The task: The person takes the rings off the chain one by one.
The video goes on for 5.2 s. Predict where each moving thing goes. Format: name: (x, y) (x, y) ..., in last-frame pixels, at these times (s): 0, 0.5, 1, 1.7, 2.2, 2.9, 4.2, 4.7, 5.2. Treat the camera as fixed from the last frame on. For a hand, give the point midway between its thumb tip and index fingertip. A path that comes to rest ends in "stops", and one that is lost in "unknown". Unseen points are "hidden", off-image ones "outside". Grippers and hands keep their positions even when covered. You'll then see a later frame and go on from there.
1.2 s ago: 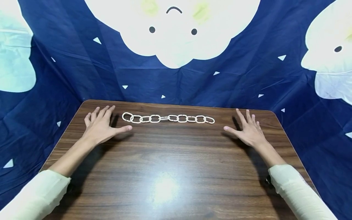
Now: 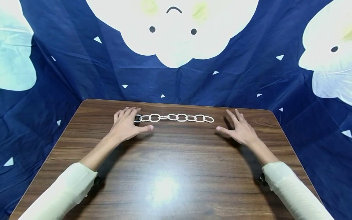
left hand: (141, 117) (151, 118) (157, 118) (160, 120) (165, 121) (174, 124) (192, 127) (199, 128) (201, 127)

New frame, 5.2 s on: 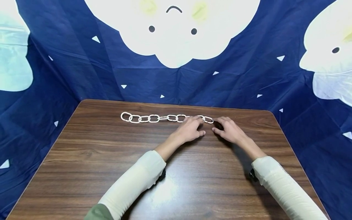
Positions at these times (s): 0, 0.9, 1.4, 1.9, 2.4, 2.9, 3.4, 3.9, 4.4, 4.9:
white plastic ring: (208, 120) (208, 121) (208, 122) (206, 125) (203, 124) (200, 122) (199, 119) (196, 116) (192, 115) (189, 111)
white plastic ring: (200, 118) (201, 119) (202, 120) (200, 124) (197, 125) (195, 123) (193, 122) (191, 121) (188, 121) (185, 118)
left hand: (200, 127) (199, 124) (199, 126) (197, 129) (194, 125) (192, 122) (192, 119) (189, 114) (185, 113) (182, 109)
right hand: (209, 124) (207, 123) (206, 125) (203, 128) (200, 124) (199, 122) (197, 119) (194, 115) (191, 114) (187, 110)

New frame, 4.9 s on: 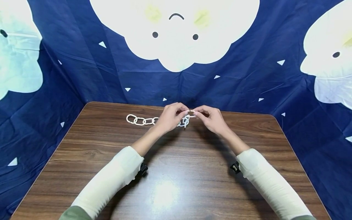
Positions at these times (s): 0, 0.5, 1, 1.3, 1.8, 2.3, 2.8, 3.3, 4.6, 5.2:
white plastic ring: (191, 113) (189, 110) (188, 109) (187, 108) (187, 108) (188, 109) (190, 111) (189, 112) (194, 114) (203, 122)
white plastic ring: (186, 120) (185, 116) (184, 116) (184, 115) (185, 115) (186, 116) (184, 114) (183, 112) (184, 111) (186, 111)
left hand: (183, 112) (181, 107) (179, 106) (178, 106) (176, 110) (179, 114) (177, 112) stops
right hand: (189, 113) (187, 109) (186, 109) (186, 108) (187, 107) (187, 108) (188, 108) (188, 112) (191, 117) (201, 124)

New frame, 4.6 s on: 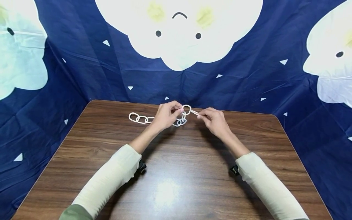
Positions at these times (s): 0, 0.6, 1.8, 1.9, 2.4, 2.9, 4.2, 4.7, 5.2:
white plastic ring: (196, 113) (205, 121) (234, 124) (234, 123) (235, 120) stops
right hand: (193, 116) (203, 123) (230, 127) (231, 126) (231, 124) (228, 123) (199, 116) (190, 110) (188, 109)

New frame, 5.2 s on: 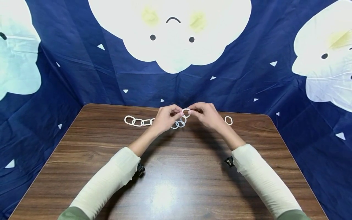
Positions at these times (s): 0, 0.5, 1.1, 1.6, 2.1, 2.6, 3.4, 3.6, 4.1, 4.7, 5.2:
white plastic ring: (186, 113) (186, 113) (186, 113) (186, 113) (185, 113) (185, 114) (189, 115) (188, 116) (189, 120) (189, 122) (196, 122)
left hand: (178, 113) (178, 113) (176, 114) (177, 119) (181, 122) (178, 121) (176, 118) (175, 118) (174, 119) (174, 120) (170, 117)
right hand: (183, 111) (183, 111) (182, 111) (183, 110) (182, 111) (182, 111) (185, 111) (185, 112) (186, 116) (186, 118) (192, 119)

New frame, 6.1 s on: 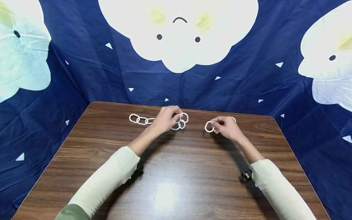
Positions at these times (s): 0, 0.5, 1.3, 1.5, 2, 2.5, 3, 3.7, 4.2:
white plastic chain: (159, 121) (159, 121) (161, 122) (162, 122) (168, 124) stops
white plastic ring: (210, 126) (211, 130) (221, 133) (224, 133) (230, 133) (237, 133) (238, 132) stops
left hand: (177, 115) (177, 115) (180, 114) (182, 113) (185, 109) stops
right hand: (207, 123) (209, 127) (219, 130) (222, 130) (229, 130) (236, 130) (239, 132) (239, 129) (239, 127)

